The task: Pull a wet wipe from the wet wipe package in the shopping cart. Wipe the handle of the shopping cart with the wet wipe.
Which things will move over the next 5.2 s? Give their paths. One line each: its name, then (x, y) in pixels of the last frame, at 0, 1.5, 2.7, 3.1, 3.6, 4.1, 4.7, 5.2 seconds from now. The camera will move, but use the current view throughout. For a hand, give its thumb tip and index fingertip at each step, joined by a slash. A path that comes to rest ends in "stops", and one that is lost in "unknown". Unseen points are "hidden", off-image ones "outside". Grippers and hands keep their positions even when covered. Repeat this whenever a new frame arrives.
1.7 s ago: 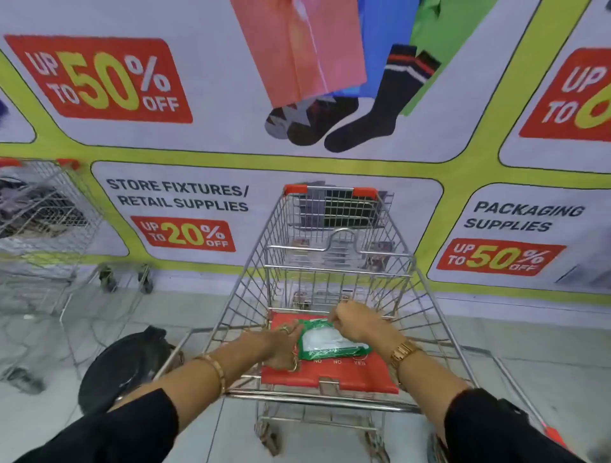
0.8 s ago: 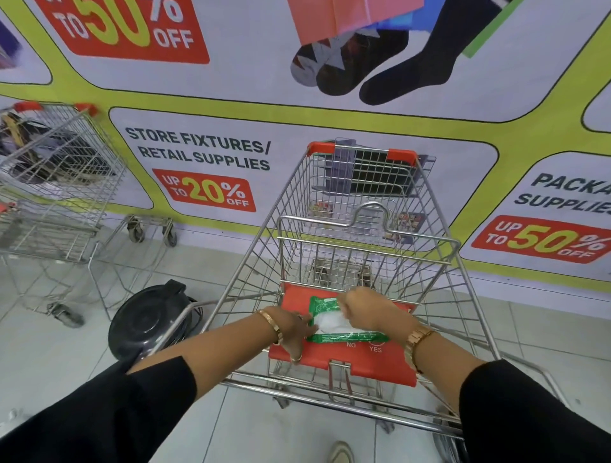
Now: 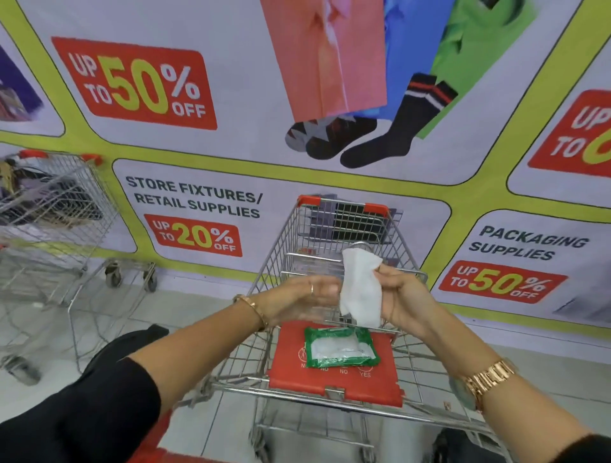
white wet wipe: (361, 286) (357, 403) (387, 436) outside outside outside (413, 425) outside
left hand: (340, 291)/(346, 286) (337, 345)/(348, 373) (265, 365)/(273, 358) (379, 446)/(366, 403) outside/(427, 388) outside/(435, 421) (353, 413)/(349, 390) outside
right hand: (369, 275)/(354, 264) (375, 396)/(372, 403) (476, 418)/(440, 393) (453, 420)/(445, 414) (466, 447)/(435, 420) (469, 453)/(438, 430) (488, 417)/(468, 398) outside

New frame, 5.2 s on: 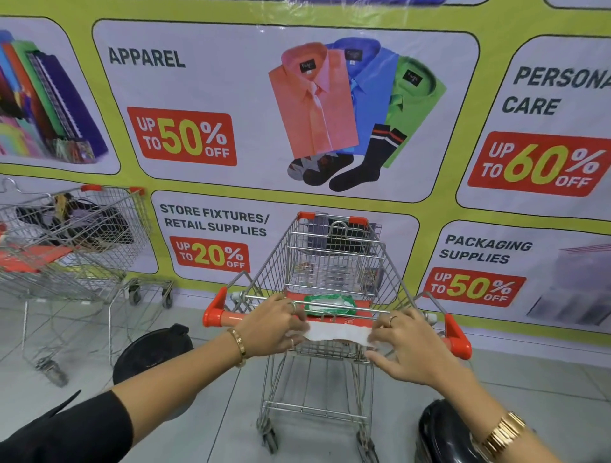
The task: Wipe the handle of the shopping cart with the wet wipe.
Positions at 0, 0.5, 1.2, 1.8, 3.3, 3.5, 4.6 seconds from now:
white wet wipe: (338, 332) (343, 334) (325, 329) (285, 325) (307, 334) (343, 336) (294, 332)
left hand: (307, 341)/(305, 334) (244, 276)/(235, 265) (246, 278)/(240, 269) (242, 280)/(231, 268) (245, 284)/(236, 270) stops
right hand: (365, 352)/(373, 353) (325, 306)/(340, 295) (299, 316)/(306, 322) (258, 312)/(265, 319) (279, 316)/(292, 313) (318, 323)/(326, 318) (251, 321)/(273, 319)

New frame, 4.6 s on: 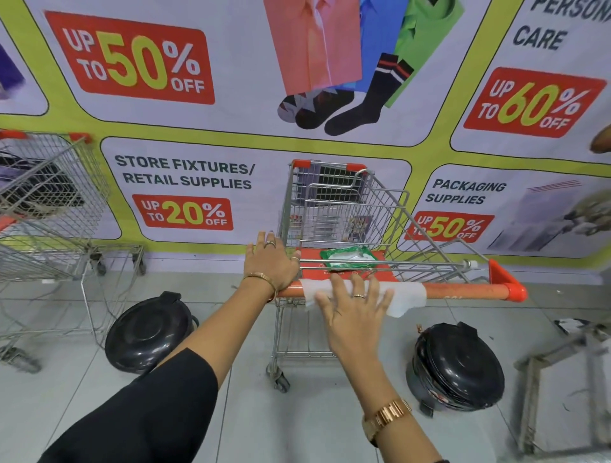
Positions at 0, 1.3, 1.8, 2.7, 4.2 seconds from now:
white wet wipe: (368, 294) (371, 288) (365, 287) (386, 287) (467, 283)
left hand: (296, 250)/(276, 233) (292, 247)/(270, 229) (290, 248)/(270, 228) (325, 241)/(303, 220) (344, 255)/(328, 240)
right hand: (321, 289)/(332, 282) (320, 281)/(344, 281) (313, 275)/(330, 277) (352, 278)/(349, 278) (436, 271)/(436, 267)

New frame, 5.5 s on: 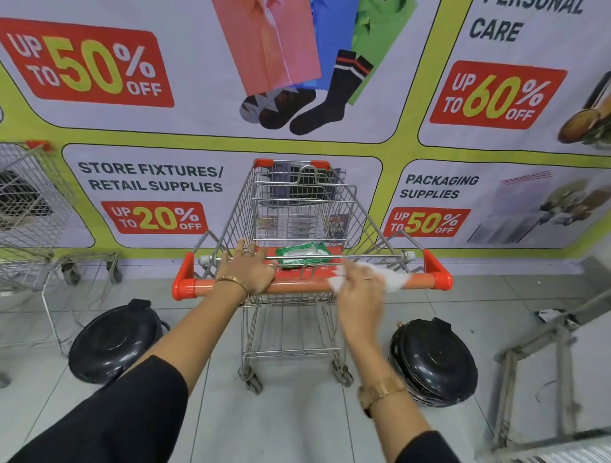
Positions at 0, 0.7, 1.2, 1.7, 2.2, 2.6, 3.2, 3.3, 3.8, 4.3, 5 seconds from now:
white wet wipe: (372, 278) (392, 280) (383, 280) (383, 281) (378, 284) (402, 283) (396, 277) (394, 274) (333, 279) (348, 280) (347, 279)
left hand: (273, 259)/(264, 243) (274, 261)/(265, 242) (281, 263)/(271, 243) (274, 263)/(267, 241) (273, 263)/(266, 242) (272, 264)/(264, 241) (276, 265)/(268, 244) (277, 263)/(268, 244) (233, 255)/(226, 240) (235, 259)/(226, 239) (238, 261)/(228, 244)
right hand: (352, 274)/(346, 255) (360, 273)/(367, 242) (354, 273)/(359, 248) (345, 272)/(355, 239) (336, 271)/(348, 237) (366, 270)/(378, 239) (384, 272)/(393, 257) (382, 269)/(396, 256) (322, 276)/(327, 272) (341, 280)/(347, 277) (334, 277)/(339, 275)

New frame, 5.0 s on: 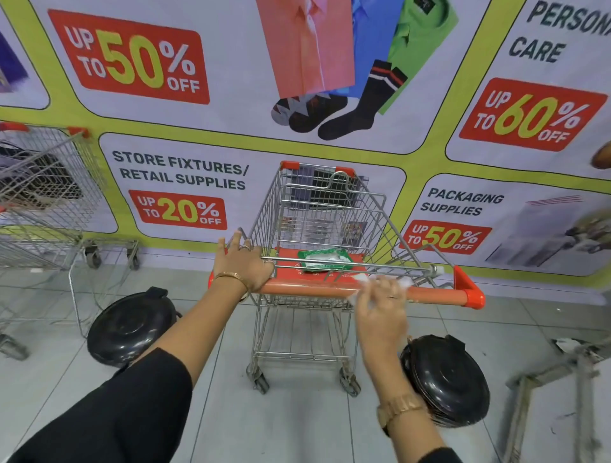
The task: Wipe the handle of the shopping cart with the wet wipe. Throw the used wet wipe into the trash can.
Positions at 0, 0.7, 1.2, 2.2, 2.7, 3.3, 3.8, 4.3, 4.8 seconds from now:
white wet wipe: (377, 286) (427, 296) (330, 292) (350, 281) (432, 247) outside outside outside (530, 346)
left hand: (269, 259)/(259, 241) (271, 264)/(260, 245) (272, 264)/(263, 246) (273, 262)/(266, 244) (367, 249)/(371, 221) (565, 287)/(574, 286) outside outside (505, 328)/(500, 330)
right hand: (366, 283)/(369, 282) (425, 293)/(426, 287) (331, 297)/(331, 292) (366, 271)/(355, 271) (467, 219)/(453, 208) outside outside outside (570, 357)/(574, 353)

